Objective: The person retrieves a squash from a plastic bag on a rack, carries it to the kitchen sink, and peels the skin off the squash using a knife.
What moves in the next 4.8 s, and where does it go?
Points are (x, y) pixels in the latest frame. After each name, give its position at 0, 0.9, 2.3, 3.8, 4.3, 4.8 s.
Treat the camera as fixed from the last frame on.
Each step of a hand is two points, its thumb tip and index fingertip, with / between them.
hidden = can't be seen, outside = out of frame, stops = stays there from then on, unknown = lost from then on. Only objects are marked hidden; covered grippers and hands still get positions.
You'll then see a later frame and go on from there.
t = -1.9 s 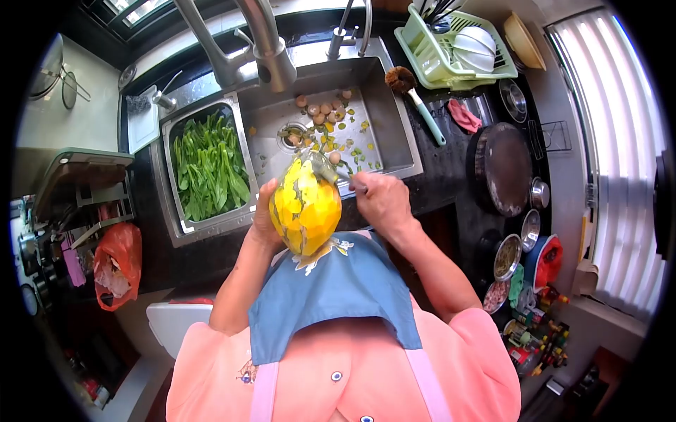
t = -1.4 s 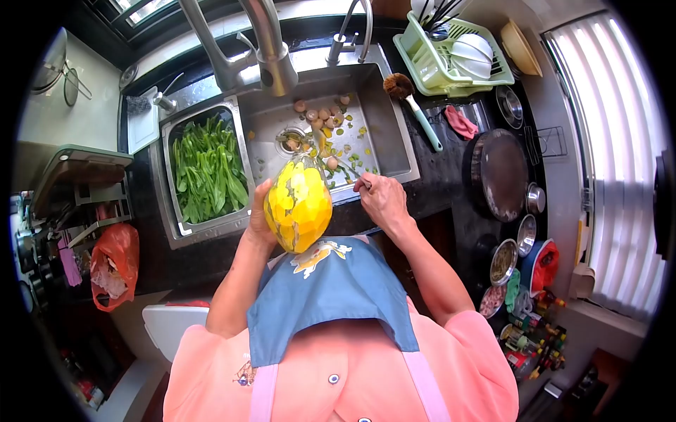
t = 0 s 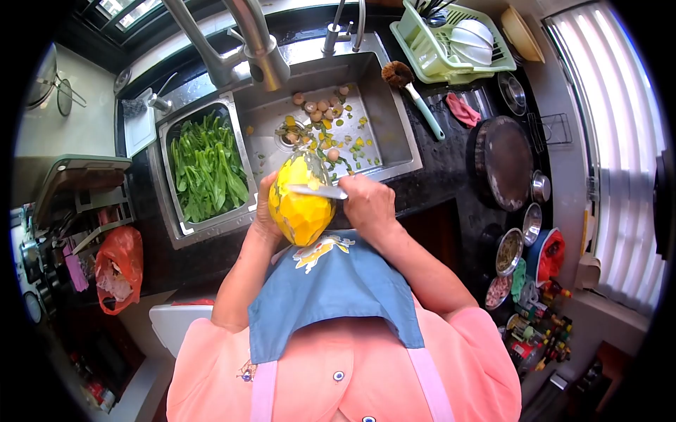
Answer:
yellow and green squash: (302, 200) (299, 193) (302, 205) (313, 187) (294, 195) (303, 202)
small kitchen knife: (324, 192) (346, 173) (340, 180) (339, 160) (362, 167) (322, 198)
left hand: (272, 168)/(306, 164) (269, 165)/(307, 159) (273, 174)/(311, 170) (282, 166)/(312, 152) (266, 161)/(305, 153) (287, 167)/(319, 162)
right hand: (353, 189)/(348, 186) (358, 184)/(356, 184) (355, 192)/(353, 194) (343, 163)/(314, 177) (342, 186)/(340, 171) (350, 197)/(345, 195)

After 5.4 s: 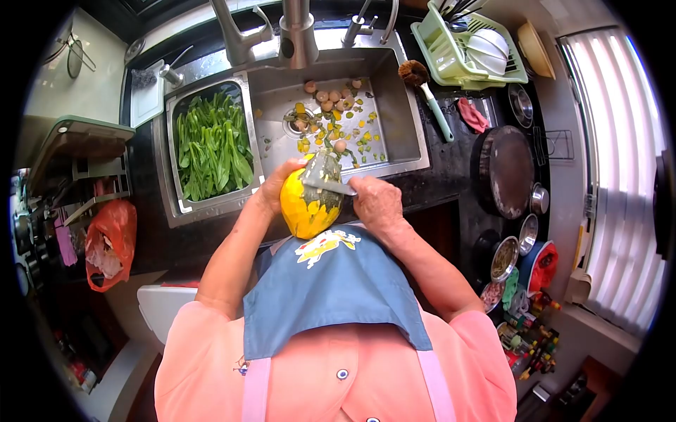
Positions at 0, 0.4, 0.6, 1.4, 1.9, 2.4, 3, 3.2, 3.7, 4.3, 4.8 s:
yellow and green squash: (312, 196) (309, 199) (310, 203) (311, 199) (313, 200) (318, 200) (319, 200) (317, 175) (299, 178) (311, 197) (314, 199)
small kitchen knife: (334, 187) (327, 194) (359, 167) (329, 192) (334, 185) (356, 176) (388, 157) (355, 168) (365, 158) (329, 201) (330, 197)
left hand: (305, 162)/(324, 164) (302, 162)/(320, 165) (303, 166)/(322, 170) (307, 157)/(325, 165) (312, 156)/(330, 163) (315, 161)/(333, 168) (315, 160)/(336, 168) (301, 137)/(334, 141) (278, 144)/(303, 142) (297, 165)/(321, 164) (302, 166)/(325, 166)
right hand: (358, 190)/(355, 186) (353, 196)/(350, 196) (378, 178)/(376, 179) (360, 193)/(357, 193) (365, 188)/(363, 189) (375, 181)/(374, 179) (376, 187)/(376, 187) (359, 161)/(338, 175) (351, 181)/(350, 170) (357, 191)/(355, 193) (356, 197)/(354, 196)

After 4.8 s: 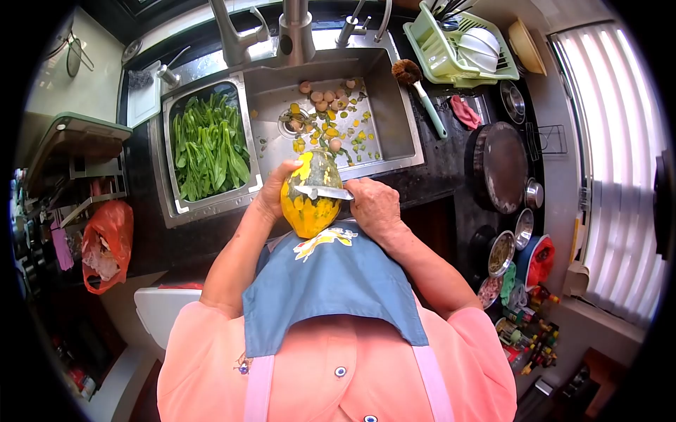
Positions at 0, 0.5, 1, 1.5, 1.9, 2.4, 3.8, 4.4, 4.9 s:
yellow and green squash: (312, 194) (309, 196) (313, 195) (316, 195) (304, 194) (299, 193) (309, 194) (298, 194) (298, 194)
small kitchen knife: (327, 192) (329, 191) (343, 180) (356, 162) (363, 165) (310, 196) (347, 180) (355, 163) (311, 196)
left hand: (300, 161)/(322, 162) (298, 164)/(323, 164) (305, 159)/(326, 163) (305, 155)/(329, 160) (287, 160)/(308, 161) (279, 162)/(303, 163) (296, 161)/(321, 164) (280, 161)/(304, 160) (278, 160)/(302, 161)
right hand: (353, 192)/(351, 191) (356, 190)/(353, 189) (363, 178)/(361, 178) (370, 167)/(367, 167) (369, 178)/(364, 180) (340, 191)/(338, 192) (361, 182)/(360, 182) (364, 176)/(359, 179) (340, 190)/(338, 191)

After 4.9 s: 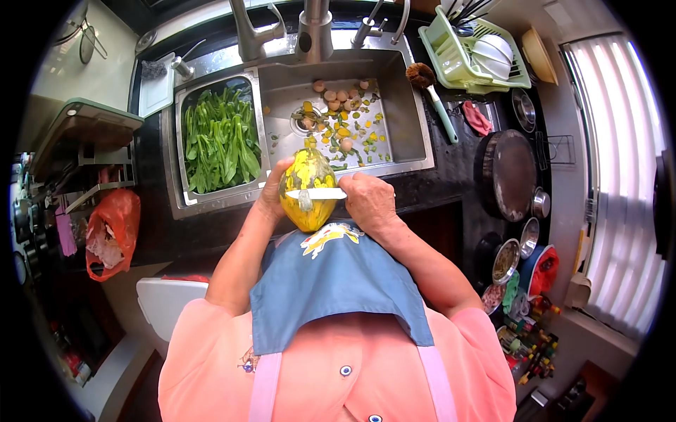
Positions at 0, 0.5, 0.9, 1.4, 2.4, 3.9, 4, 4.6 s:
yellow and green squash: (308, 191) (318, 196) (323, 193) (321, 193) (323, 191) (316, 193) stops
small kitchen knife: (322, 194) (340, 193) (340, 186) (358, 180) (354, 167) (371, 166) (345, 182) (332, 177)
left hand: (291, 157)/(314, 159) (302, 162)/(328, 163) (311, 159)/(334, 161) (308, 158)/(334, 160) (309, 156)/(336, 159) (308, 159)/(328, 165) (306, 154)/(325, 158) (301, 156)/(325, 160)
right hand: (351, 189)/(349, 190) (365, 183)/(363, 182) (366, 191)/(364, 190) (372, 183)/(372, 185) (371, 175)/(370, 175) (380, 180)/(377, 182) (367, 185)/(364, 183) (355, 179)/(353, 181)

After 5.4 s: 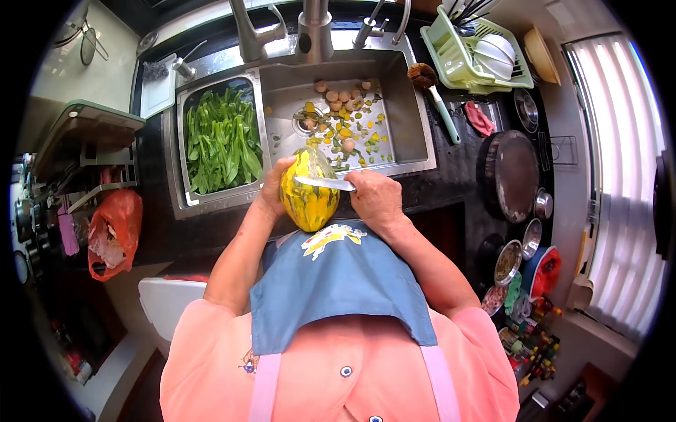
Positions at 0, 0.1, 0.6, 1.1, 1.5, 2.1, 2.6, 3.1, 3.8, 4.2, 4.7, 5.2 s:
small kitchen knife: (331, 184) (325, 189) (371, 158) (368, 159) (341, 181) (375, 159) (349, 182) (366, 164) (349, 175) (350, 167) (386, 167) (332, 193)
left hand: (293, 156)/(316, 158) (296, 156)/(317, 159) (303, 162)/(324, 165) (310, 158)/(331, 166) (312, 157)/(333, 162) (304, 158)/(328, 160) (292, 154)/(316, 156) (296, 161)/(321, 162) (305, 158)/(326, 161) (311, 159)/(329, 163) (292, 161)/(314, 161) (288, 163)/(312, 160)
right hand: (355, 185)/(352, 184) (355, 187)/(353, 188) (385, 170)/(384, 174) (381, 169)/(382, 171) (370, 182)/(368, 181) (386, 176)/(383, 177) (362, 186)/(360, 185) (378, 174)/(377, 178) (365, 178)/(364, 179) (366, 169)/(364, 172) (390, 174)/(385, 176) (358, 191)/(354, 191)

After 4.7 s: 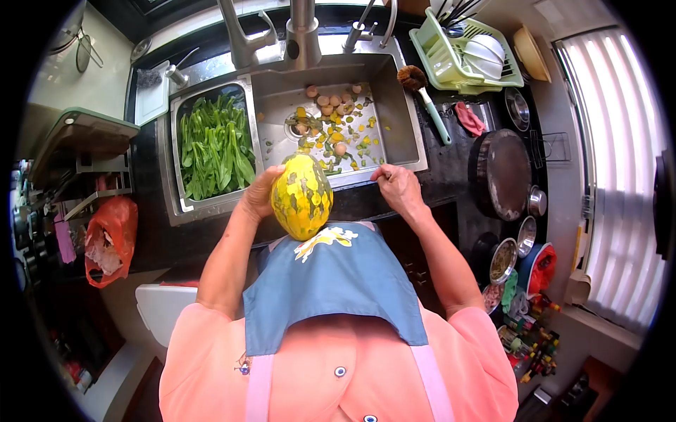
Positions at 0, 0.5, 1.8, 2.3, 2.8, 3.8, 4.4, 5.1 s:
yellow and green squash: (302, 196) (300, 197) (303, 198) (299, 194) (300, 198) (304, 197) (299, 186) (322, 183)
small kitchen knife: (377, 170) (323, 197) (319, 183) (337, 175) (334, 176) (374, 146) (324, 151) (333, 160)
left hand: (284, 165)/(305, 165) (280, 167)/(304, 164) (286, 169)/(309, 168) (276, 164)/(303, 162) (275, 170)/(305, 167) (284, 173)/(311, 169) (310, 183)/(288, 151) (343, 196)/(298, 174)
right hand: (381, 176)/(376, 178) (349, 194)/(345, 194) (345, 185)/(341, 184) (355, 181)/(353, 181) (350, 182)/(348, 182) (371, 168)/(366, 166) (318, 162)/(312, 182) (341, 160)/(338, 156)

